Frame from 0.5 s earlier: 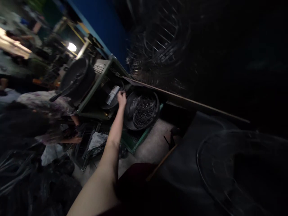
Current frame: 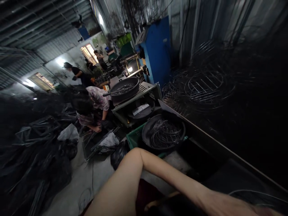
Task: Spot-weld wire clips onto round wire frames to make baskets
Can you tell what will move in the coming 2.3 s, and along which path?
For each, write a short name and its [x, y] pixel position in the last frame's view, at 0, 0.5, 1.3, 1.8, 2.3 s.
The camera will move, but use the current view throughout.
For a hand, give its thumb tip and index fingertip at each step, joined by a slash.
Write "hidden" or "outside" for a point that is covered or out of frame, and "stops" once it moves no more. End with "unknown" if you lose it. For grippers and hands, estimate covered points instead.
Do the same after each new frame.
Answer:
round wire basket frame: [259, 203] [259, 203] outside outside outside

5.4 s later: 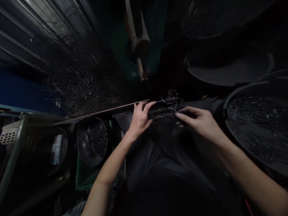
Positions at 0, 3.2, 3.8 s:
round wire basket frame: [162, 109] [162, 105] [154, 96]
round wire grate with parallel bars: [162, 113] [162, 110] [155, 100]
left hand: [148, 116]/[154, 102] [156, 116]/[153, 103] [151, 106]/[151, 94]
right hand: [183, 115]/[183, 114] [176, 111]/[177, 109] [157, 101]/[160, 101]

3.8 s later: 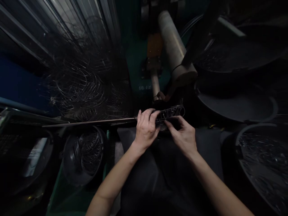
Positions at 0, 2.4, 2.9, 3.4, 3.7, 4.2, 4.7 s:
round wire basket frame: [162, 115] [168, 127] [167, 131] [169, 124] [167, 121] [166, 114] [165, 108]
round wire grate with parallel bars: [162, 119] [167, 133] [167, 136] [168, 129] [166, 126] [166, 118] [165, 112]
small wire clip: hidden hidden hidden hidden [170, 120] [167, 118] [165, 113]
left hand: [157, 124]/[159, 112] [156, 136]/[152, 121] [162, 140]/[166, 124] [154, 131]/[161, 114] [152, 127]/[162, 115] [153, 121]/[161, 110] [152, 116]/[159, 105]

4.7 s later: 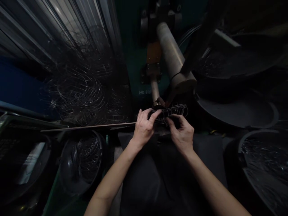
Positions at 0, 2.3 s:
round wire basket frame: [165, 113] [163, 124]
round wire grate with parallel bars: [165, 117] [163, 129]
left hand: [152, 121]/[159, 110] [156, 130]/[159, 117]
right hand: [168, 119]/[168, 118] [192, 139]/[191, 134]

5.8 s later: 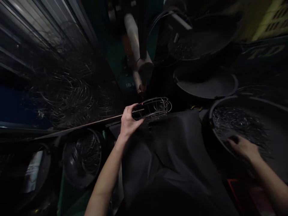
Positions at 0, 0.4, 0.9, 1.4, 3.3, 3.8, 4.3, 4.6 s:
round wire basket frame: [151, 109] [149, 109] [150, 107] [149, 103] [158, 120] [154, 110] [151, 107] [150, 106]
round wire grate with parallel bars: [152, 115] [150, 113] [150, 111] [150, 107] [159, 124] [155, 114] [152, 111] [150, 109]
left hand: [141, 118]/[137, 105] [144, 115]/[144, 103] [146, 114]/[146, 102] [146, 111]/[146, 101] [148, 131]/[140, 113] [149, 119]/[143, 106] [149, 113]/[148, 103] [148, 112]/[148, 102]

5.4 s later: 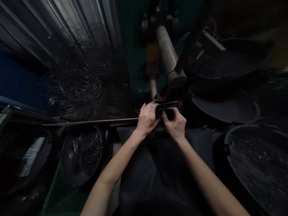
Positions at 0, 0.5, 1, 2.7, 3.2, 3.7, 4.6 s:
round wire basket frame: [162, 110] [160, 106] [159, 106] [165, 130] [166, 129] [164, 117] [161, 110]
round wire grate with parallel bars: [162, 113] [160, 110] [159, 109] [166, 135] [167, 134] [164, 122] [161, 114]
left hand: [157, 115]/[159, 105] [157, 114]/[159, 103] [156, 112]/[157, 103] [159, 134]/[164, 121] [162, 137]/[162, 120] [159, 124]/[161, 110] [157, 118]/[158, 107]

